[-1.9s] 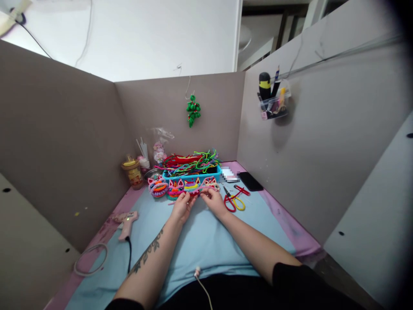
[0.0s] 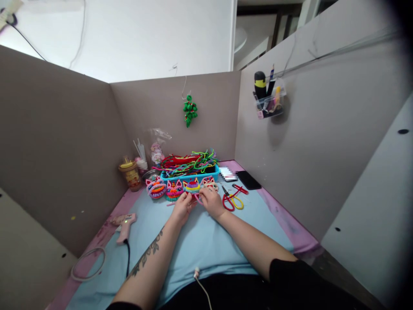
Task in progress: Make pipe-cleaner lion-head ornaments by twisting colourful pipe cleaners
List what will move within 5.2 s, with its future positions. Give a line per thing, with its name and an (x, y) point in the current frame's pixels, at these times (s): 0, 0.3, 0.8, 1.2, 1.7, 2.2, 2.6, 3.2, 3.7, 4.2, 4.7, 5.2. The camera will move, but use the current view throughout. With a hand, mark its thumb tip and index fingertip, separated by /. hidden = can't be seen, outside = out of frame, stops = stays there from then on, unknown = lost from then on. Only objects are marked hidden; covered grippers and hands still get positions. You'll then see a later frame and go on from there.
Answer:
right hand: (202, 194)/(198, 195) (202, 193)/(198, 194) (200, 193)/(201, 196) (199, 196)/(199, 197) (196, 201)/(194, 198) (199, 193)/(199, 196) (200, 194)/(201, 197) (200, 195)/(198, 196) stops

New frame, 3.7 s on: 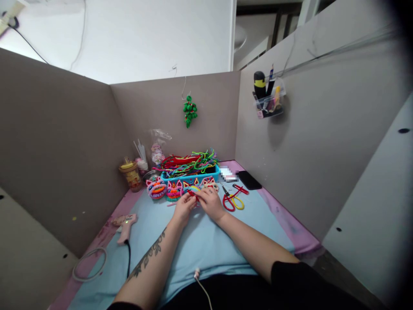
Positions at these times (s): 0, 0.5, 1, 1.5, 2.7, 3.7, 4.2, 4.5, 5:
right hand: (199, 197)/(193, 193) (200, 198)/(193, 194) (200, 197)/(198, 198) (199, 198)/(199, 199) (199, 197)/(199, 198) (199, 197)/(195, 188) (199, 197)/(195, 188) (202, 190)/(200, 184) (200, 193)/(199, 189)

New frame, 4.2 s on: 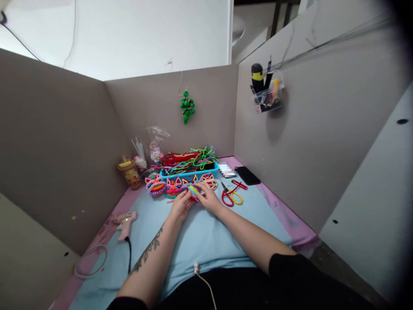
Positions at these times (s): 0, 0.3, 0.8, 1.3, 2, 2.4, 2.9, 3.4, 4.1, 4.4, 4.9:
left hand: (192, 192)/(192, 191) (191, 191)/(192, 191) (192, 192)/(193, 190) (189, 189)/(192, 190) (181, 190)/(185, 189) (185, 190)/(189, 192) (193, 194)/(191, 193) (192, 192)/(192, 191) (194, 195)/(192, 190) stops
right hand: (198, 194)/(194, 185) (201, 187)/(199, 181) (199, 190)/(198, 185) (199, 188)/(199, 186) (195, 199)/(196, 194) (195, 199)/(195, 199) (196, 198)/(196, 200) (198, 196)/(199, 198) stops

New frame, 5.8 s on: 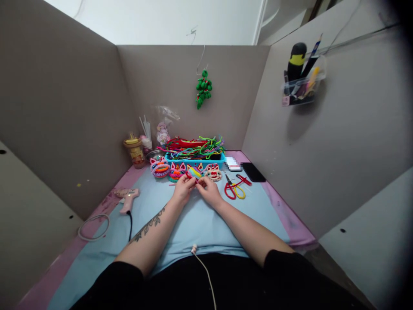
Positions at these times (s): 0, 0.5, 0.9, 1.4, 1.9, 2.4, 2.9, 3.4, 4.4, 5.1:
left hand: (196, 178)/(193, 177) (193, 175)/(192, 178) (195, 177)/(193, 177) (198, 179)/(198, 176) (197, 179)/(195, 175) (199, 181)/(194, 172) (191, 175)/(185, 171) (185, 173)/(178, 172) (185, 173)/(181, 171) (187, 175)/(186, 170)
right hand: (198, 185)/(199, 185) (202, 183)/(201, 185) (201, 184)/(201, 186) (203, 180)/(202, 170) (202, 181)/(202, 171) (202, 180)/(201, 170) (197, 186)/(198, 184) (205, 182)/(203, 183) (204, 179)/(204, 181) (204, 178)/(206, 180)

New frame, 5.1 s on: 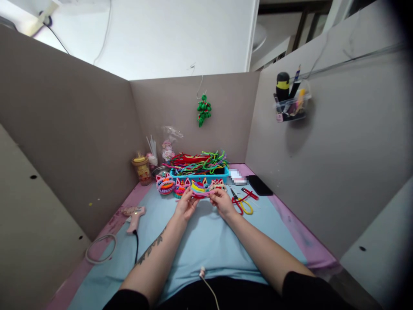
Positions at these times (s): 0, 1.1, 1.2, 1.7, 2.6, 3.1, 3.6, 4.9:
right hand: (209, 193)/(211, 195) (206, 197)/(205, 192) (208, 197)/(206, 193) (204, 196)/(202, 198) (206, 197)/(204, 195) (205, 198)/(202, 199) stops

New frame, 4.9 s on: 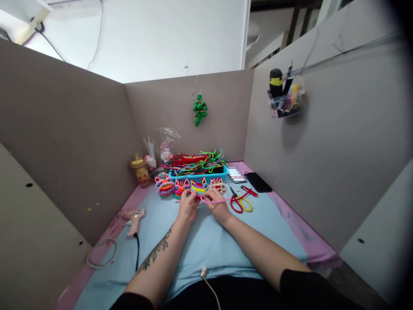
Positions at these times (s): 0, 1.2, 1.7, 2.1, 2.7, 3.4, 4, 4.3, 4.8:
left hand: (196, 191)/(190, 190) (198, 192)/(194, 191) (198, 192)/(192, 191) (196, 191)/(192, 191) (200, 193)/(196, 190) (204, 194)/(195, 189) (200, 193)/(191, 190) stops

